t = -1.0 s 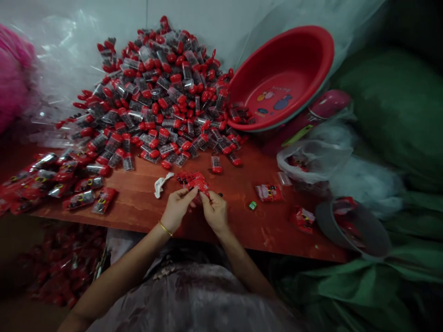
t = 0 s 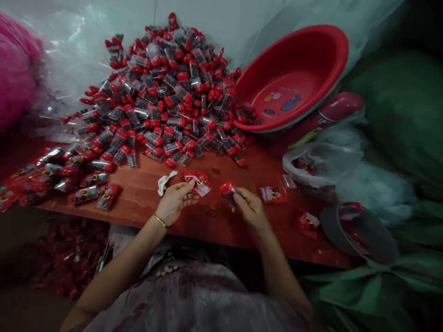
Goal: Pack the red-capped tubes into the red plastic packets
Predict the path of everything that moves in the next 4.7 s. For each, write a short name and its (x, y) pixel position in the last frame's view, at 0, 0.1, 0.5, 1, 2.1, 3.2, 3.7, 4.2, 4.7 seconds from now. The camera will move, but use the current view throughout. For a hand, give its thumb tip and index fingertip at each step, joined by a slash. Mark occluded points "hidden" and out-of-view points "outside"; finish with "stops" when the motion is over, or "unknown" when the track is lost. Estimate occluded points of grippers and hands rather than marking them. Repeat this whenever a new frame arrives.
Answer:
red printed plastic packet: (199, 186) (201, 188) (204, 199) (202, 190) (165, 193) (114, 195) stops
red-capped clear tube: (229, 191) (228, 208) (212, 214) (208, 200) (167, 195) (116, 196) stops
left hand: (199, 180)/(192, 187) (200, 183)/(194, 189) (203, 195)/(197, 199) (207, 196)/(201, 190) (170, 197)/(173, 200) (159, 185)/(156, 182) (166, 184)/(166, 187) (205, 188)/(204, 181) (195, 183)/(196, 178)
right hand: (232, 194)/(226, 195) (231, 207)/(225, 211) (214, 214)/(214, 219) (209, 202)/(206, 208) (168, 205)/(179, 196) (185, 151)/(182, 146) (217, 157)/(216, 149) (218, 180)/(214, 172) (214, 184)/(211, 176)

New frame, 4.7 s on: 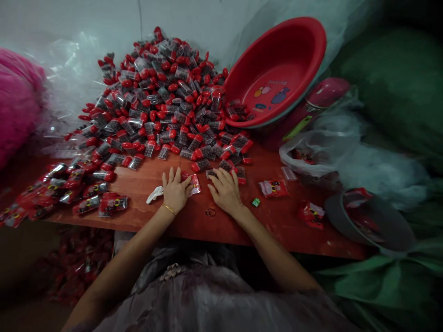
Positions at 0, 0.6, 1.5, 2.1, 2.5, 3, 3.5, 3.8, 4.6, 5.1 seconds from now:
red printed plastic packet: (192, 184) (192, 183) (196, 182) (192, 180) (190, 181) (194, 184) (193, 184) (196, 184) (182, 186) (185, 182)
red-capped clear tube: (215, 173) (215, 173) (215, 173) (220, 180) (218, 178) (210, 201) (208, 197) (206, 192) (190, 196) (189, 194)
left hand: (192, 185)/(193, 180) (193, 181)/(194, 175) (198, 180)/(195, 183) (190, 179)/(187, 182) (188, 181)/(183, 184) (192, 182)/(189, 185) (202, 187)/(197, 186) (202, 187)/(201, 194) (195, 183)/(197, 185) (196, 187)/(201, 192)
right hand: (210, 184)/(208, 176) (197, 183)/(197, 185) (201, 180)/(200, 189) (221, 188)/(222, 180) (219, 185)/(220, 181) (221, 203)/(217, 207) (212, 199)/(208, 199) (207, 198)/(203, 201) (194, 204)/(194, 207) (190, 204)/(193, 214)

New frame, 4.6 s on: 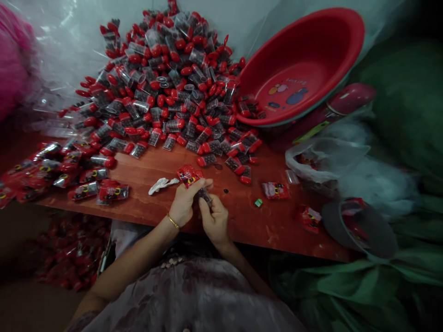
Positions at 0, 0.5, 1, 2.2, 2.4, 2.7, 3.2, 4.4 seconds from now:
red printed plastic packet: (194, 182) (197, 177) (195, 180) (195, 185) (167, 180) (104, 191) stops
red-capped clear tube: (203, 193) (202, 191) (198, 192) (195, 189) (170, 183) (106, 191) stops
red printed plastic packet: hidden hidden hidden hidden (196, 180) (196, 180) (197, 180) (209, 177)
left hand: (207, 179)/(206, 181) (207, 183)/(210, 189) (197, 185)/(205, 191) (200, 192)/(205, 199) (169, 181)/(177, 188) (106, 163)/(128, 162) (177, 184)/(173, 173) (208, 175)/(206, 179)
right hand: (202, 200)/(200, 203) (198, 200)/(199, 210) (196, 203)/(196, 211) (187, 202)/(201, 206) (201, 185)/(207, 184) (209, 177)/(208, 168) (200, 183)/(195, 181) (212, 180)/(209, 191)

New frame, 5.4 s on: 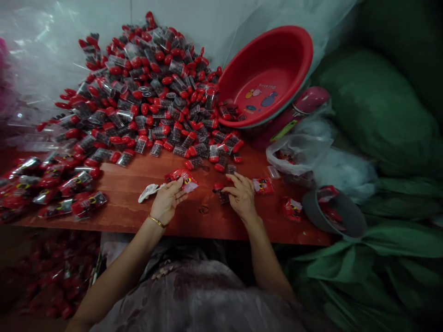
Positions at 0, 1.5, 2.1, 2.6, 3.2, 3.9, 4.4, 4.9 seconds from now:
red printed plastic packet: (186, 181) (197, 186) (190, 186) (177, 187) (106, 177) stops
red-capped clear tube: (221, 192) (209, 200) (201, 195) (179, 190) (108, 176) stops
red printed plastic packet: hidden hidden hidden hidden (187, 183) (188, 181) (199, 177) (210, 173)
crumpled white cloth: (149, 192) (149, 192) (149, 192) (149, 192) (159, 187) (150, 192) stops
left hand: (186, 177)/(182, 182) (206, 192)/(199, 190) (202, 187)/(199, 188) (186, 196)/(188, 201) (159, 188)/(156, 182) (189, 178)/(190, 183) (192, 179)/(189, 182) (192, 166)/(183, 152)
right hand: (232, 188)/(223, 189) (205, 204)/(207, 193) (200, 201)/(200, 194) (173, 202)/(186, 193) (201, 185)/(202, 175) (193, 187)/(194, 176) (204, 180)/(202, 193) (214, 176)/(208, 184)

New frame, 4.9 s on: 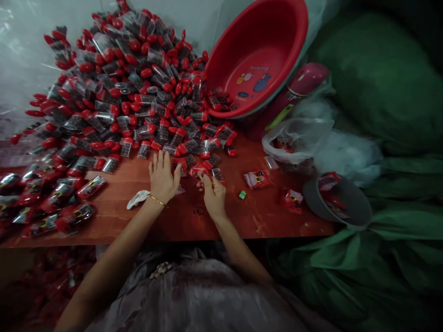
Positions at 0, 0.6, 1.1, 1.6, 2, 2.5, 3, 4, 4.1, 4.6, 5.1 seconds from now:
red printed plastic packet: (201, 172) (179, 181) (179, 188) (180, 193) (181, 193) (179, 190) (179, 186) (171, 182) (172, 184) (161, 192) (164, 194)
red-capped clear tube: (217, 175) (219, 177) (214, 188) (197, 210) (195, 206) (192, 203) (189, 198) (182, 198) (182, 199) (172, 199) (168, 197)
left hand: (181, 167)/(171, 153) (184, 177)/(179, 185) (180, 184)/(176, 188) (181, 187)/(177, 194) (180, 186)/(179, 193) (190, 195)/(186, 193) (185, 193)/(187, 193) (180, 189)/(186, 191) (180, 191)/(186, 197) (171, 192)/(179, 189) (175, 197)/(183, 200)
right hand: (205, 176)/(200, 185) (222, 177)/(209, 171) (217, 193)/(216, 185) (199, 217)/(195, 204) (194, 213)/(193, 204) (189, 208)/(190, 199) (187, 203)/(188, 195) (183, 207)/(186, 202) (183, 207)/(187, 203) (183, 202)/(188, 200) (171, 203)/(184, 205)

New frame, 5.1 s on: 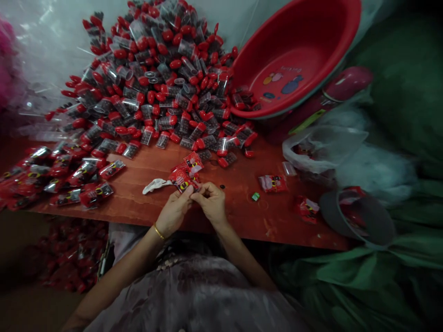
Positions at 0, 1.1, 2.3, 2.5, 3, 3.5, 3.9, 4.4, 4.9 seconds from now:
red printed plastic packet: (183, 183) (108, 167) stops
red-capped clear tube: (186, 186) (110, 167) stops
red printed plastic packet: (193, 164) (198, 166) (202, 178) (201, 178) (201, 183) (200, 184) (199, 184) (201, 182) (201, 181)
red-capped clear tube: hidden (229, 173) (227, 181) (225, 185) (217, 202) (215, 202) (212, 200) (211, 194) (210, 192)
left hand: (195, 187)/(200, 191) (194, 173)/(194, 173) (199, 172)/(192, 177) (196, 173)/(190, 177) (198, 179)/(193, 183) (198, 179)/(191, 183) (196, 181)/(191, 185) (204, 187)/(201, 184) (204, 185)/(204, 184)
right hand: (188, 192)/(199, 197) (205, 167)/(203, 173) (235, 184)/(224, 175) (229, 191)/(226, 182) (222, 211)/(220, 194) (219, 211)/(217, 195) (216, 209)/(215, 193) (211, 202)/(214, 186) (208, 199)/(211, 184)

